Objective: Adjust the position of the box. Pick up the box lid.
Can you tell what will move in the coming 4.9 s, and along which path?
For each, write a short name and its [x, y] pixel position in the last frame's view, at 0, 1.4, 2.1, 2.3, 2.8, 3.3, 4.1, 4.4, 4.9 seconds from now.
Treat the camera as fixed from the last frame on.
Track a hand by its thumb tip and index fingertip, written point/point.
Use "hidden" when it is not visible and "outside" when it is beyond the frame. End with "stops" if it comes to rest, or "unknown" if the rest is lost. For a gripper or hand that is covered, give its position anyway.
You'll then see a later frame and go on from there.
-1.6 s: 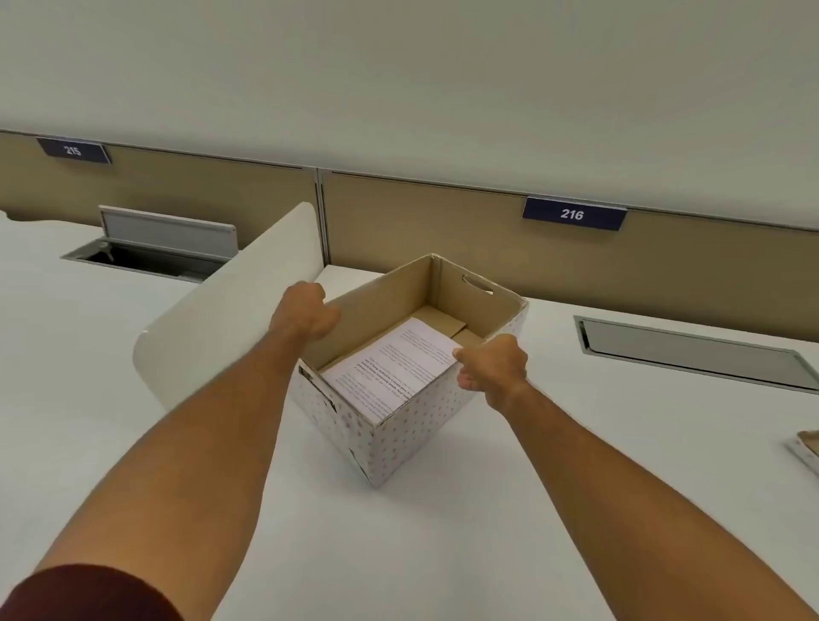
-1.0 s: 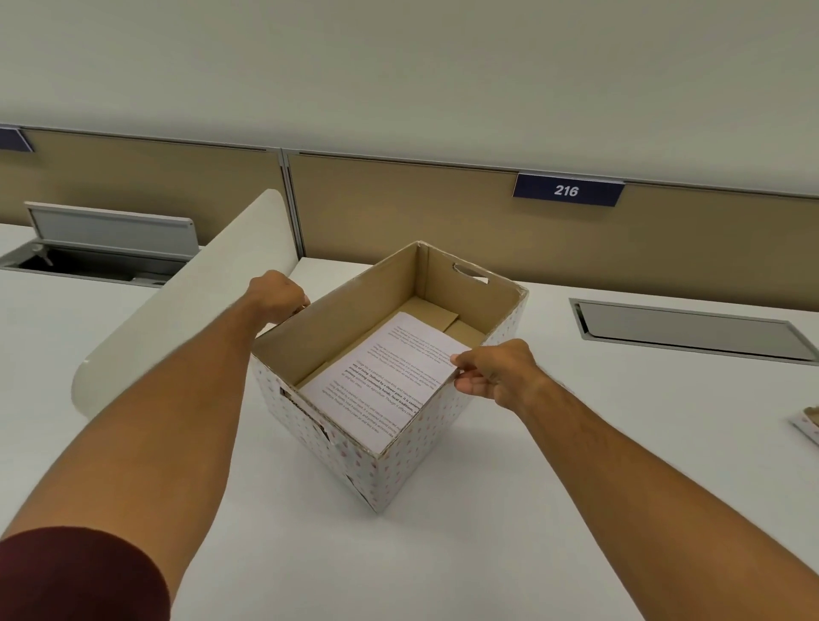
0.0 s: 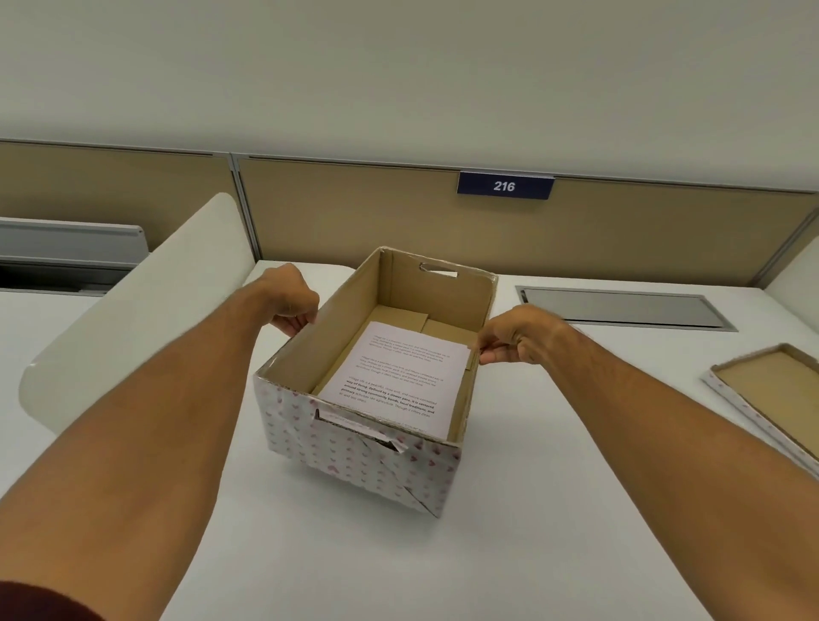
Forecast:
heart-patterned cardboard box: [384, 378] [637, 426] stops
heart-patterned box lid: [774, 397] [774, 397] [774, 397] [774, 397] [774, 397] [774, 397] outside outside outside
left hand: [309, 320]/[308, 320] [546, 389]/[552, 396] [644, 366]/[588, 339] [730, 389]/[662, 323] outside/[818, 365] outside/[792, 403] [818, 468]/[752, 427] outside/[778, 431] outside/[787, 421]
right hand: [479, 348]/[479, 349] [699, 376]/[706, 378] [734, 373]/[741, 351] [765, 400]/[789, 351] outside outside outside outside outside

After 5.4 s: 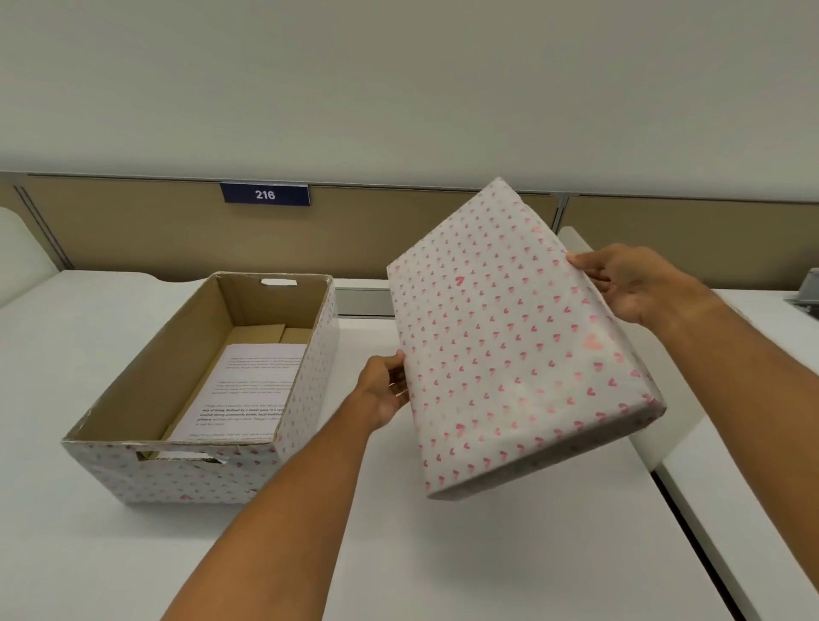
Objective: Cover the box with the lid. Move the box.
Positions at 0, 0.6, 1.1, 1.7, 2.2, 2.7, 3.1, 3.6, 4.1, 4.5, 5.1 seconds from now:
heart-patterned cardboard box: [220, 391] [220, 391] [220, 391] [220, 391] [220, 391] [220, 391] [220, 391] [195, 483] [196, 484] [189, 481] [184, 480]
heart-patterned box lid: [514, 343] [447, 340] [329, 340] [245, 343] [246, 352] [245, 358] [245, 358] [252, 366] [250, 368] [240, 360] [237, 357]
left hand: [402, 356]/[416, 360] [346, 315]/[347, 322] [221, 302]/[222, 312] [148, 306]/[151, 316] [152, 315]/[150, 325] [158, 325]/[154, 335] [161, 319]/[158, 328] [175, 309]/[170, 320] [176, 314]/[169, 323] [147, 345]/[146, 348] [149, 345]/[143, 349]
right hand: [563, 263]/[562, 265] [519, 291]/[524, 300] [396, 296]/[407, 305] [308, 313]/[321, 322] [303, 320]/[316, 329] [304, 327]/[315, 337] [302, 316]/[316, 326] [308, 312]/[323, 318] [307, 314]/[324, 319] [302, 344]/[320, 347] [300, 344]/[307, 350]

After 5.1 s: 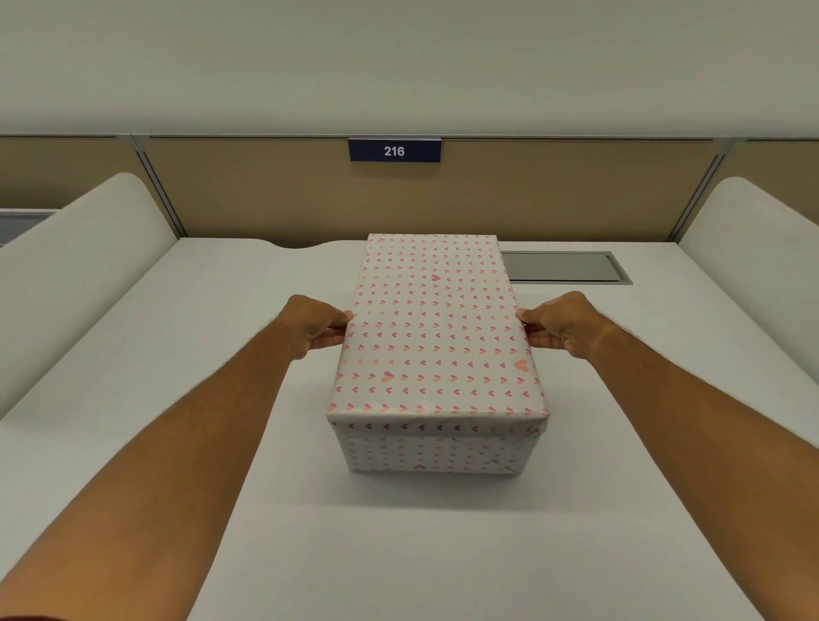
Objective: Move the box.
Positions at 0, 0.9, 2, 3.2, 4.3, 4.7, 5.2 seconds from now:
heart-patterned cardboard box: [435, 452] [456, 452] [175, 366] [115, 332] [84, 325] stops
heart-patterned box lid: [436, 328] [440, 326] [199, 273] [138, 250] [124, 247] stops
left hand: [357, 317]/[348, 320] [357, 313]/[351, 318] [129, 266]/[125, 271] [61, 217]/[88, 250] [206, 254]/[170, 204] [249, 281]/[204, 226] [79, 279]/[42, 282]
right hand: [513, 314]/[521, 320] [503, 304]/[510, 308] [266, 252]/[278, 256] [208, 221]/[224, 243] [240, 257]/[272, 207] [267, 286]/[298, 225] [189, 281]/[218, 273]

